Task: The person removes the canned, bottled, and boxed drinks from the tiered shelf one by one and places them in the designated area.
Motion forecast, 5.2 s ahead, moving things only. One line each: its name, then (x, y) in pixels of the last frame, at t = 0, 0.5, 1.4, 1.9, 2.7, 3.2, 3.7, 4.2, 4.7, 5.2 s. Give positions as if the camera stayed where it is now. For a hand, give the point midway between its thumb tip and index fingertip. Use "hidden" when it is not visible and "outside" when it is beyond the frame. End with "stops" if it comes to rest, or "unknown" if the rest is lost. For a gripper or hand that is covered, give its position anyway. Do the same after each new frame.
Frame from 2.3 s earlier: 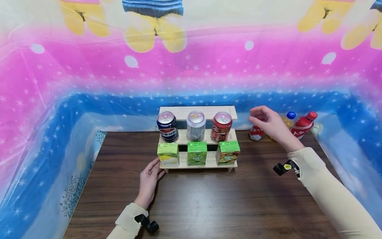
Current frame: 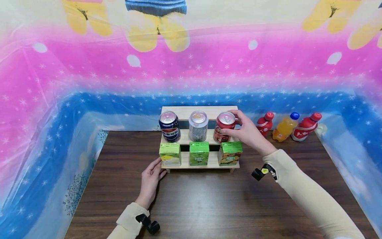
red cola can: (224, 127) (235, 126) (270, 128) (293, 132) (313, 139) (316, 144) (319, 146) stops
right hand: (219, 121) (230, 119) (263, 122) (285, 125) (305, 133) (308, 137) (312, 138) (313, 137) (315, 135) (323, 135)

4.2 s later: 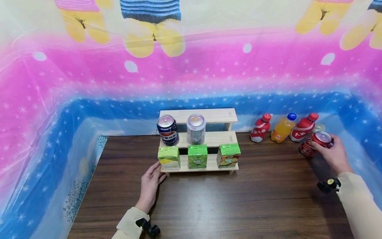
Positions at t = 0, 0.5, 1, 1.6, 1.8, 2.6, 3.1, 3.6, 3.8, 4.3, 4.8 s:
right hand: (311, 137) (313, 135) (320, 135) (303, 134) (296, 134) (275, 130) (261, 127) (246, 123) (240, 123) (230, 121) (218, 120)

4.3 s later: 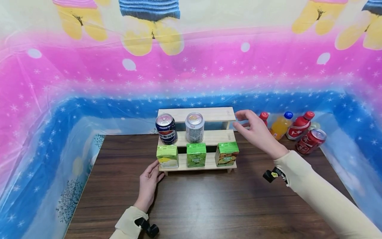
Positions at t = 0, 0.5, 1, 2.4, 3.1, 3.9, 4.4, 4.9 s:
silver soda can: (195, 127) (195, 127) (195, 127) (195, 127) (198, 127) (224, 124) (244, 122) (264, 126)
right hand: (228, 119) (216, 119) (204, 121) (190, 122) (194, 121) (220, 116) (240, 116) (259, 119)

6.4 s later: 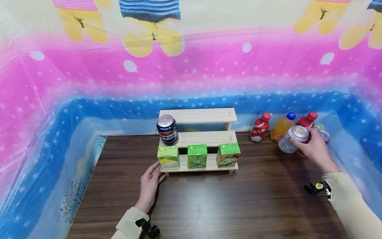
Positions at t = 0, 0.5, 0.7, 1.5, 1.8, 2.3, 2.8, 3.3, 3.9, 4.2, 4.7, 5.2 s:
right hand: (287, 133) (287, 137) (287, 138) (288, 139) (288, 138) (288, 138) (292, 134) (283, 129) (268, 126) (260, 124) (244, 122) (228, 121)

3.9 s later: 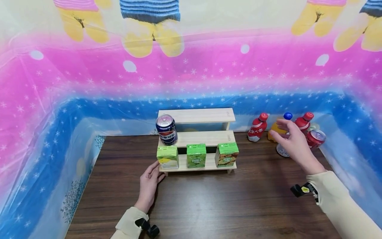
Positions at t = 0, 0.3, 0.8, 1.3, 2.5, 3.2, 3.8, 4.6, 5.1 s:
right hand: (265, 125) (258, 124) (242, 122) (227, 120) (191, 120) (175, 123) (167, 124) (163, 124) (163, 125)

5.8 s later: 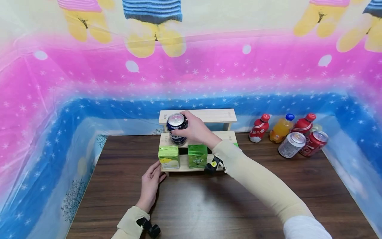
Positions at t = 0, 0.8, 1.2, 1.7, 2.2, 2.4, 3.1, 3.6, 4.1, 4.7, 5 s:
dark blue Pepsi can: (177, 128) (202, 120) (215, 119) (234, 121) (251, 122) (256, 125) (266, 134) (268, 140) (267, 145) stops
right hand: (172, 123) (196, 114) (210, 113) (229, 115) (245, 116) (250, 118) (260, 128) (263, 136) (262, 140) stops

